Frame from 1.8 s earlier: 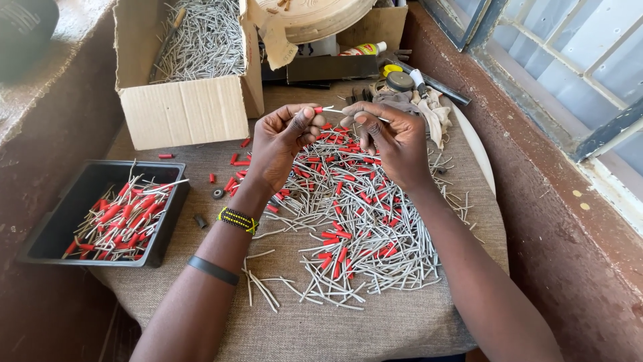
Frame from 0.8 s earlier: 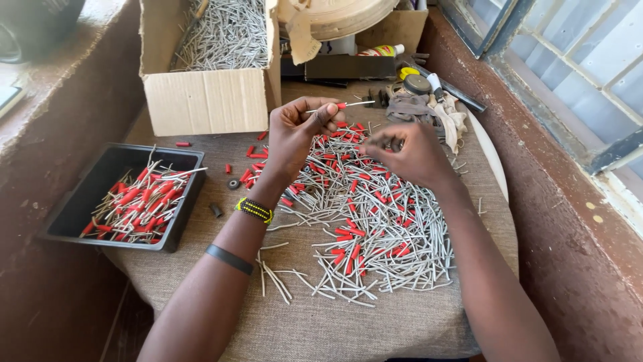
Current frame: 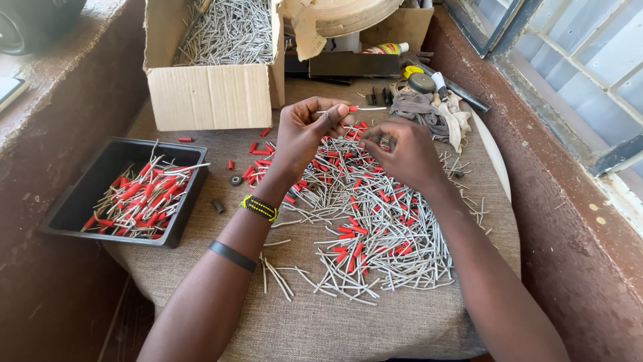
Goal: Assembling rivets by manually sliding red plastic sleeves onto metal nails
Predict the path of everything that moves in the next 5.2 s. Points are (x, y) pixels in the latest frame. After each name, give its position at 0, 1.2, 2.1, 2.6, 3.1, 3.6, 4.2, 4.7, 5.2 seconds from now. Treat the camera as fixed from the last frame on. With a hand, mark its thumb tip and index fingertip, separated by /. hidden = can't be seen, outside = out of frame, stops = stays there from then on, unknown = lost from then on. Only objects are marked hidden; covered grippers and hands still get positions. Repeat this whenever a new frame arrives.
red plastic sleeve: (352, 109) (360, 113) (356, 119) (316, 109) hidden hidden hidden hidden hidden
grey metal nail: (366, 109) (371, 112) (367, 118) (336, 112) hidden hidden hidden hidden hidden
grey metal nail: hidden (381, 108) (370, 113) (336, 107) hidden hidden hidden hidden hidden
grey metal nail: hidden hidden hidden hidden hidden hidden (374, 158) (356, 139) hidden
left hand: (347, 108)/(349, 105) (355, 113)/(355, 112) (356, 117)/(354, 119) (319, 106)/(312, 113) (131, 163)/(128, 178) (319, 157)/(335, 160) (323, 157)/(331, 151) (341, 137)/(341, 133) (329, 118)/(323, 114)
right hand: (361, 145)/(366, 144) (384, 112)/(389, 111) (377, 116)/(377, 111) (362, 136)/(375, 103) (369, 134)/(367, 128) (359, 191)/(352, 156) (365, 166)/(360, 164) (368, 139)/(360, 131) (330, 173)/(332, 165)

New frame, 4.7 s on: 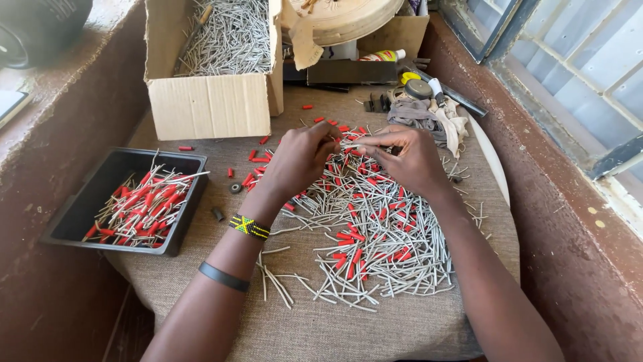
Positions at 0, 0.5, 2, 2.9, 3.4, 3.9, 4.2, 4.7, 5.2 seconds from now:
red plastic sleeve: hidden hidden (324, 115) (325, 116) (326, 119) (328, 125) (323, 116) (265, 107) hidden
grey metal nail: (352, 147) hidden (336, 117) (339, 119) (342, 126) (344, 130) (342, 122) (294, 104) hidden
grey metal nail: hidden hidden (354, 120) (353, 124) (352, 131) (350, 135) (348, 125) (298, 101) hidden
grey metal nail: hidden hidden hidden hidden hidden hidden hidden (375, 114) (366, 124)
left hand: (338, 145)/(338, 141) (325, 126)/(319, 122) (319, 109)/(323, 112) (326, 114)/(327, 116) (329, 118)/(331, 119) (331, 123)/(331, 124) (325, 114)/(325, 115) (259, 91)/(265, 112) (90, 166)/(79, 198)
right hand: (364, 146)/(356, 138) (327, 180)/(330, 172) (373, 122)/(370, 122) (369, 124)/(364, 129) (365, 133)/(359, 135) (364, 133)/(358, 134) (367, 131)/(363, 124) (385, 119)/(386, 112) (377, 131)/(378, 118)

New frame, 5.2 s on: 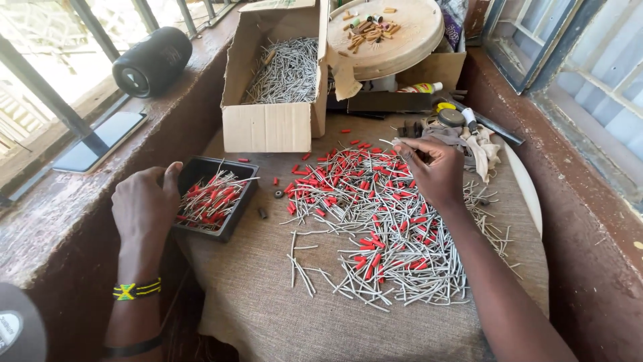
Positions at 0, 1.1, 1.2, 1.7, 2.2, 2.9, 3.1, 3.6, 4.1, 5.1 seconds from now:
red plastic sleeve: hidden hidden hidden (362, 148) (372, 145) (369, 140) (372, 142) (378, 144) (382, 146) (374, 146)
left hand: (177, 164)/(167, 188) (343, 159)/(343, 158) (351, 153)/(348, 150) (363, 149)/(366, 146) (366, 146)/(372, 143) (365, 142)/(369, 138) (366, 143)/(371, 138) (373, 147)/(376, 142) (379, 148)/(381, 145) (378, 153)/(378, 145)
right hand: (397, 149)/(399, 139) (402, 146)/(394, 148) (395, 148)/(390, 148) (389, 153)/(387, 146) (400, 145)/(396, 140) (394, 145)/(396, 138) (399, 141)/(400, 135) (401, 139)/(404, 133) (406, 138)/(405, 133) (395, 146)/(399, 140)

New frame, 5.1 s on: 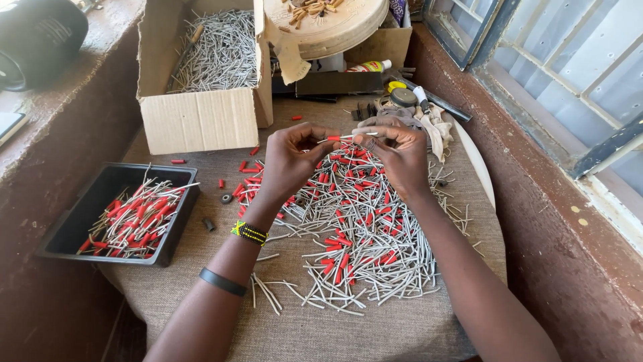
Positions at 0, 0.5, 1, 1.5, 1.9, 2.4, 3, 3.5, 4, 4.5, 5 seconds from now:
red plastic sleeve: (333, 139) (332, 142) (336, 141) (338, 145) (336, 138) (343, 135) (338, 122) hidden hidden hidden hidden
grey metal nail: (347, 137) (345, 141) (344, 140) (328, 144) (325, 140) (331, 135) (324, 124) hidden hidden hidden hidden
grey metal nail: (360, 135) (358, 139) (351, 138) (331, 145) (328, 140) (333, 135) (326, 125) hidden hidden hidden hidden
left hand: (338, 146)/(337, 137) (342, 149)/(338, 141) (342, 147)/(338, 139) (347, 150)/(344, 141) (342, 142)/(340, 133) (339, 141)/(338, 129) (325, 147)/(323, 138) (345, 190)/(345, 186) (327, 159)/(324, 152) (306, 146)/(308, 140) (309, 141)/(315, 136)
right hand: (355, 137)/(359, 130) (351, 142)/(356, 136) (350, 136)/(351, 130) (349, 138)/(349, 137) (350, 138)/(350, 132) (353, 135)/(353, 130) (353, 124)/(348, 127) (141, 187)/(142, 185) (353, 121)/(347, 129) (326, 190)/(323, 179) (329, 162)/(331, 144)

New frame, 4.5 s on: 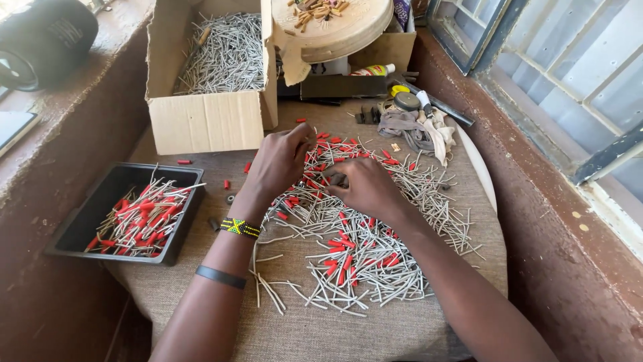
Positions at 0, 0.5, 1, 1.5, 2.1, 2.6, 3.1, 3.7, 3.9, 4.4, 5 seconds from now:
left hand: (310, 148)/(313, 142) (314, 143)/(320, 138) (325, 186)/(330, 179) (330, 154)/(329, 135) (331, 192)/(329, 188) (328, 190)/(325, 185) (338, 147)/(334, 141) (331, 202)/(342, 198) (334, 198)/(339, 188) (327, 155)/(330, 151) (340, 153)/(340, 142)
right hand: (330, 192)/(327, 181) (333, 165)/(336, 146) (356, 150)/(350, 145) (352, 148)/(352, 140) (348, 156)/(342, 149) (345, 158)/(339, 151) (345, 156)/(339, 152) (348, 153)/(349, 150) (346, 156)/(349, 151) (345, 155)/(346, 151) (346, 147)/(347, 139)

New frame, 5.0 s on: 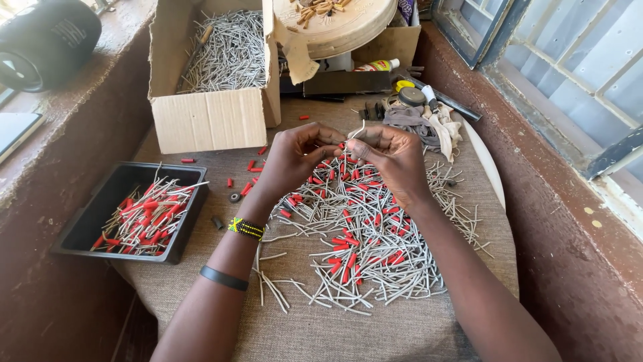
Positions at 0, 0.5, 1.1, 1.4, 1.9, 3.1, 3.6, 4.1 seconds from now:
bent grey metal nail: (357, 131) (360, 137) (342, 136) (333, 126) (339, 131) (349, 138) (344, 132) (336, 126)
red plastic sleeve: (342, 146) (343, 146) (343, 148) (328, 133) (333, 139) (345, 147) (341, 137) (333, 132)
left hand: (344, 149)/(343, 139) (343, 149)/(344, 140) (345, 152)/(344, 142) (330, 139)/(327, 126) (335, 145)/(332, 128) (347, 152)/(348, 140) (343, 144)/(342, 130) (336, 137)/(333, 125)
right hand: (349, 143)/(350, 135) (349, 140)/(352, 134) (344, 141)/(342, 133) (345, 149)/(342, 147) (334, 181)/(334, 173) (346, 143)/(348, 139) (353, 139)/(348, 130) (339, 181)/(341, 174)

